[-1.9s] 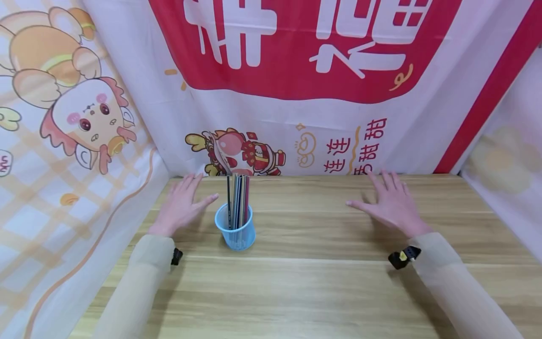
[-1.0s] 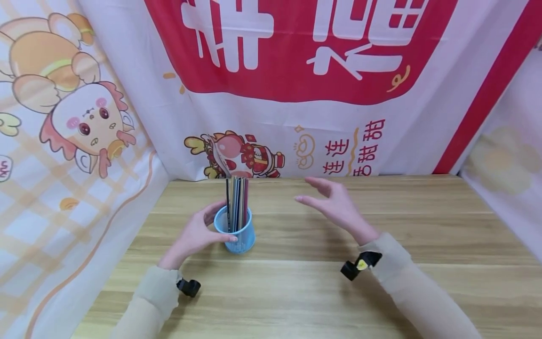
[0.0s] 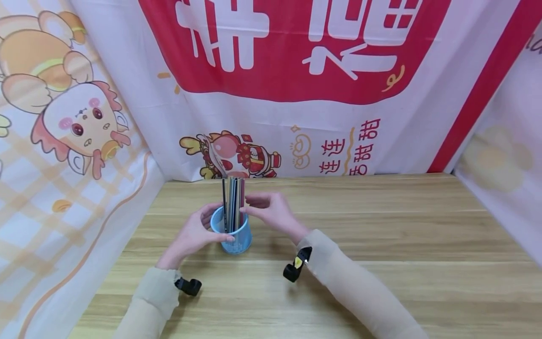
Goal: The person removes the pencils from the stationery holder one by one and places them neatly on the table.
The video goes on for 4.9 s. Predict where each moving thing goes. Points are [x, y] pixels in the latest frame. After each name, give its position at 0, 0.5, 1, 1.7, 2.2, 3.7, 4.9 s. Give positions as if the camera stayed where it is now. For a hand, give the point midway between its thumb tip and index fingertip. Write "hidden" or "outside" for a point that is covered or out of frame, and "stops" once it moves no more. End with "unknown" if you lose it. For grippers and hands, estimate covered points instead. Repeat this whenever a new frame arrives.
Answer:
red pencil: [242, 202] [242, 202] [241, 202] [243, 200] [253, 177] [263, 226] [263, 234]
right hand: [239, 202] [238, 202] [237, 201] [240, 192] [252, 167] [259, 210] [259, 216]

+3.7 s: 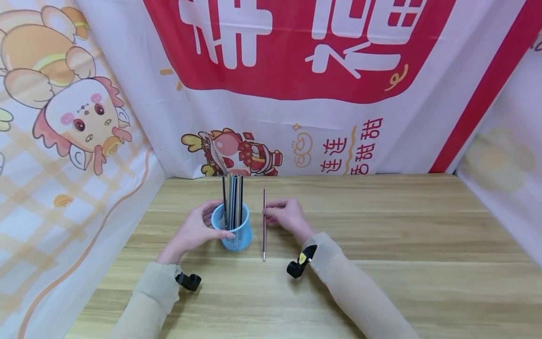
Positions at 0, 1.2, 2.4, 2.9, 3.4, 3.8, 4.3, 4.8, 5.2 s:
dark pencil: hidden hidden hidden hidden [241, 201] [242, 200] [245, 194] [258, 181] [274, 176]
right hand: [260, 209] [260, 214] [245, 193] [238, 200] [236, 200] [237, 196] [241, 188] [257, 175] [273, 167]

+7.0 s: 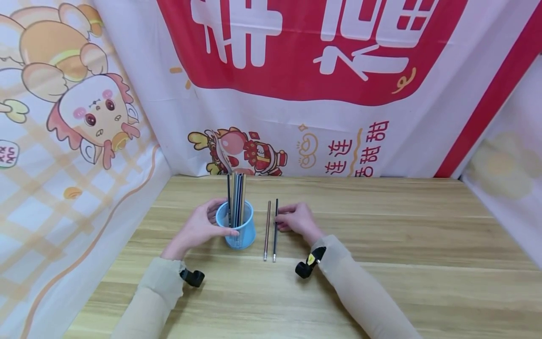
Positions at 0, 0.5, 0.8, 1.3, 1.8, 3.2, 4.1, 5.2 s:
yellow pencil: [243, 199] [243, 199] [243, 199] [243, 199] [243, 199] [243, 199] [244, 199] [257, 180]
right hand: [272, 214] [271, 214] [271, 214] [275, 206] [269, 192] [239, 194] [240, 191] [257, 166]

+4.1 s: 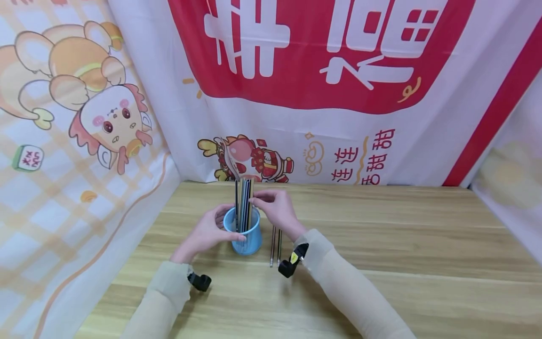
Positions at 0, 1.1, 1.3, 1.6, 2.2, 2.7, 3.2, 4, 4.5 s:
yellow pencil: [252, 203] [264, 185] [267, 184] [276, 184] [292, 195] [292, 207] [289, 224] [287, 237] [288, 239]
right hand: [248, 196] [265, 171] [268, 170] [277, 169] [293, 173] [292, 187] [285, 206] [283, 217] [284, 217]

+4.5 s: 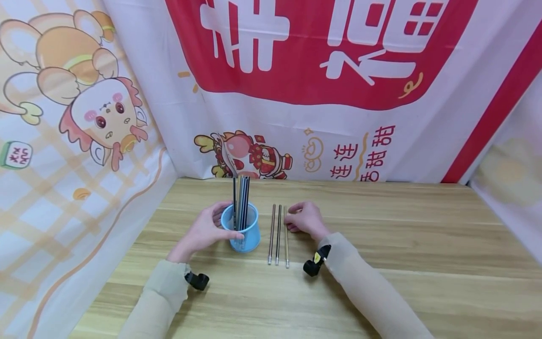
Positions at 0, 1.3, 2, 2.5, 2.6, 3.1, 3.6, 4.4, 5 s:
right hand: [282, 215] [283, 213] [281, 215] [278, 217] [279, 217] [281, 217] [281, 216] [248, 195] [241, 200]

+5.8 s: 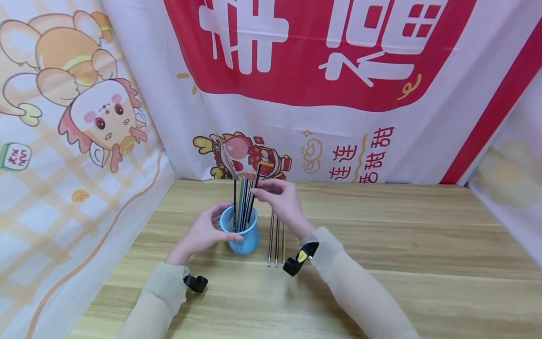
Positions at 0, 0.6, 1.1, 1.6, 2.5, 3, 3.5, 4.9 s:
black pencil: [253, 194] [279, 178] [300, 192] [301, 221] [291, 238] stops
right hand: [251, 186] [278, 169] [298, 182] [298, 204] [288, 221] [286, 222] [286, 201] [245, 194]

